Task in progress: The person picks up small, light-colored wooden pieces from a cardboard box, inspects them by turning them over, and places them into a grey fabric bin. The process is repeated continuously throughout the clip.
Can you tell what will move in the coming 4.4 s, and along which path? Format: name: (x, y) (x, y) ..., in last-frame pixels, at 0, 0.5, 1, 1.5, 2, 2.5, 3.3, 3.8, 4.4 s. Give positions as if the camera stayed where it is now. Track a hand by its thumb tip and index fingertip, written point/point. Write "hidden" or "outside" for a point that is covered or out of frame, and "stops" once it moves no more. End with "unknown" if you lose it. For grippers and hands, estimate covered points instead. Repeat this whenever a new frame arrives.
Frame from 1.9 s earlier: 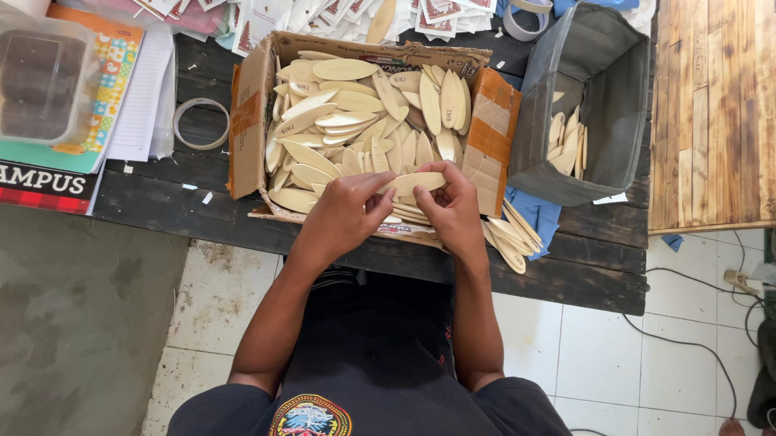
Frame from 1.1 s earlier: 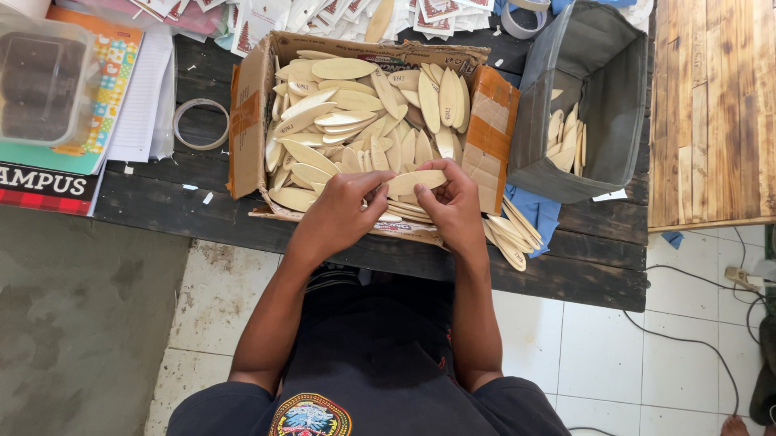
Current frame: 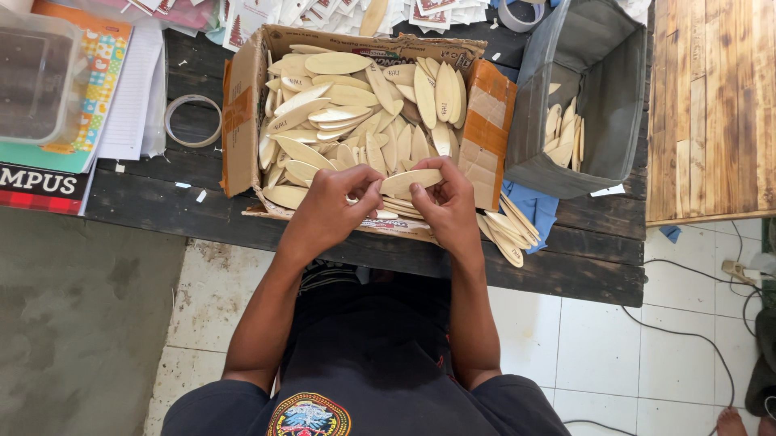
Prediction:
left hand: (383, 188)/(389, 192) (391, 203)/(384, 210) stops
right hand: (414, 186)/(414, 167) (400, 193)/(413, 176) (403, 199)/(415, 177) (409, 192)/(414, 174) (410, 196)/(413, 180) (414, 192)/(414, 181) (423, 198)/(418, 183) (427, 197)/(420, 183) (432, 193)/(422, 182)

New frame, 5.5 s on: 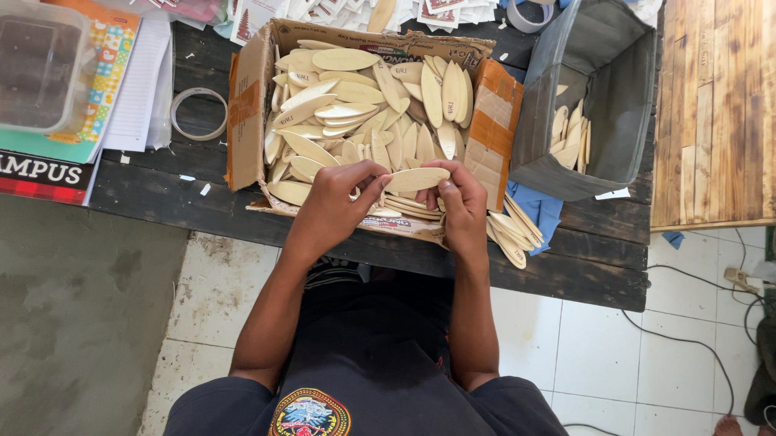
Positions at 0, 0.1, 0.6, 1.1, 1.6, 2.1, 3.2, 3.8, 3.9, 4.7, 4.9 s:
left hand: (386, 179)/(391, 181) (386, 177)/(392, 181) (387, 172)/(394, 176) (389, 173)/(396, 174) (387, 182)/(393, 185) (386, 178)/(393, 179) (389, 185)/(387, 195) (385, 183)/(386, 191) (385, 184)/(386, 192) (387, 193)/(390, 201) (388, 192)/(391, 200)
right hand: (442, 181)/(423, 163) (444, 181)/(424, 164) (444, 179)/(421, 166) (442, 181)/(424, 167) (439, 178)/(428, 170) (432, 181)/(424, 159) (435, 179)/(427, 162) (422, 184)/(424, 171) (422, 183)/(425, 172) (421, 188)/(427, 169) (414, 191)/(426, 168)

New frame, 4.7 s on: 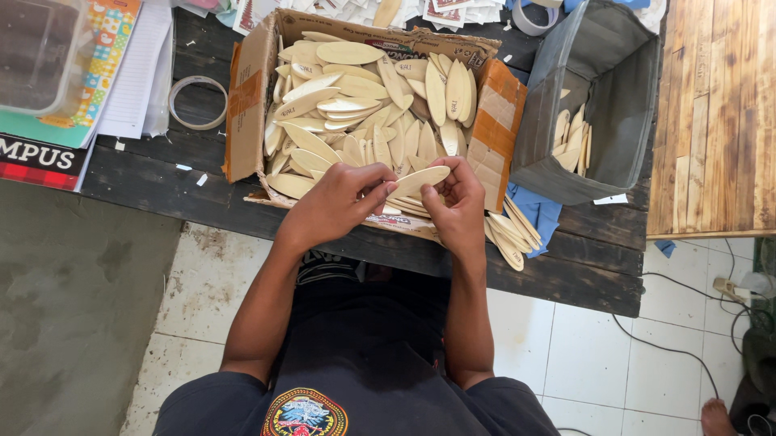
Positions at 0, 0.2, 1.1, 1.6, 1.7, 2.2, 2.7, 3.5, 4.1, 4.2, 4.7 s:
oval light wooden piece: (418, 180) (417, 179) (414, 178) (407, 192) (407, 191) (409, 195) (409, 196) (409, 193) (417, 181) (417, 186) (423, 187)
left hand: (389, 189)/(392, 196) (390, 187)/(393, 195) (390, 182)/(394, 186) (399, 188)/(398, 193) (398, 187)/(397, 192) (402, 191)/(399, 197) (399, 194)/(395, 199) (398, 194)/(397, 194) (401, 191)/(408, 172) (397, 196)/(407, 177) (402, 207)/(411, 185)
right hand: (424, 185)/(430, 166) (416, 188)/(429, 165) (420, 189)/(429, 157) (410, 194)/(413, 169) (415, 195)/(416, 167) (419, 194)/(416, 176) (421, 197)/(412, 178) (416, 194)/(410, 175) (441, 173)/(432, 157) (448, 171)/(434, 161) (454, 170)/(442, 153)

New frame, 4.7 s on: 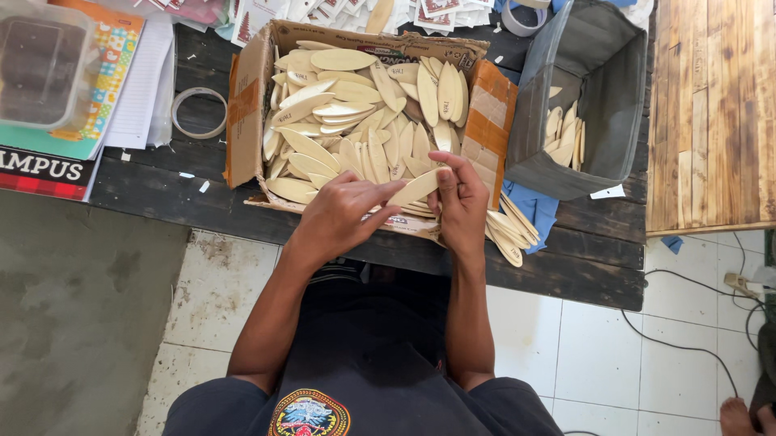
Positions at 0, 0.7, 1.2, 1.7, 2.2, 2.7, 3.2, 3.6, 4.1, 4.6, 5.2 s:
oval light wooden piece: (417, 187) (469, 143) (593, 128) (563, 155) (567, 147) stops
oval light wooden piece: hidden (419, 189) (419, 189) (419, 189) (419, 189) (419, 189) (419, 189) (410, 187) (415, 172) (411, 160) (407, 159)
left hand: (397, 206)/(404, 185) (393, 181)/(388, 163) (388, 174)/(387, 172) (388, 172)/(387, 171) (378, 167)/(375, 168) (371, 170)/(370, 174) (381, 174)/(377, 174) (383, 175)/(378, 168) (378, 175)/(379, 166) (374, 171)/(378, 139) (382, 175)/(378, 138)
right hand: (446, 169)/(435, 153) (489, 161)/(489, 143) (597, 130)/(593, 121) (562, 151)/(563, 146) (464, 159)/(461, 150) (427, 195)/(427, 176) (420, 189)/(420, 184) (419, 185)/(417, 182) (425, 167)/(420, 163) (429, 162)/(434, 147) (414, 167)/(416, 140)

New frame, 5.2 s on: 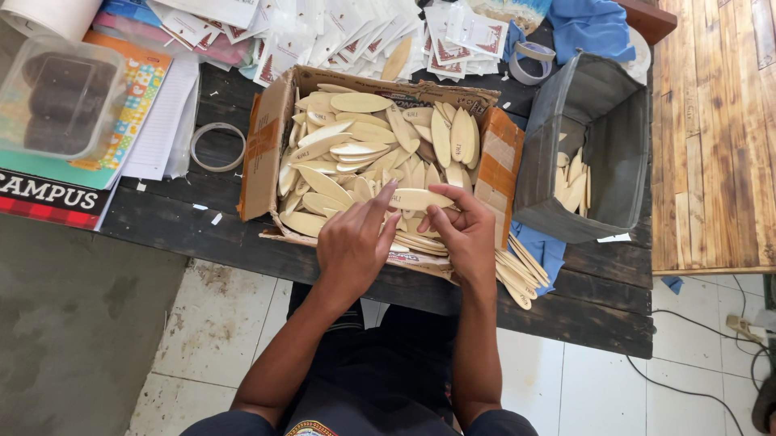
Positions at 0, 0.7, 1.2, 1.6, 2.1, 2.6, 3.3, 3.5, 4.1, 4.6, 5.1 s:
oval light wooden piece: (420, 200) (417, 206) (424, 202) (427, 195) (411, 203) (412, 205) (409, 209) (410, 207) (421, 207) (435, 202) (414, 206)
left hand: (397, 216)/(396, 182) (397, 213)/(391, 212) (400, 197)/(391, 207) (399, 198)/(401, 200) (392, 205)/(402, 214) (385, 211)/(416, 202) (397, 216)/(410, 222) (401, 210)/(410, 222) (411, 219)/(428, 204) (420, 226)/(429, 187) (406, 220)/(417, 207)
right hand: (429, 209)/(431, 183) (429, 208)/(428, 189) (441, 203)/(439, 187) (450, 199)/(446, 182) (432, 206)/(426, 190) (434, 206)/(427, 189) (431, 210)/(423, 193) (433, 208)/(426, 190) (439, 203)/(437, 196) (444, 204)/(455, 188) (434, 210)/(434, 194)

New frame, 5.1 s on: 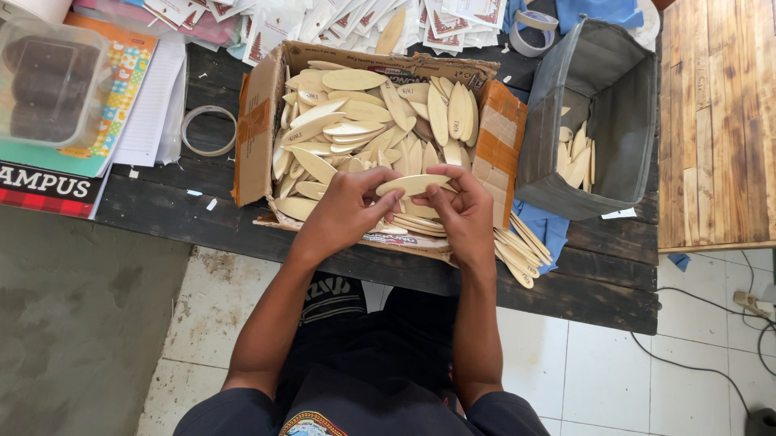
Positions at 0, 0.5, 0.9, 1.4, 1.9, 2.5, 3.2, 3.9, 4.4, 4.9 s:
left hand: (403, 197)/(415, 184) (403, 199)/(413, 207) (403, 202)/(415, 212) (389, 194)/(414, 183) (403, 211)/(406, 202) (402, 216)/(393, 218) (387, 205)/(419, 188) stops

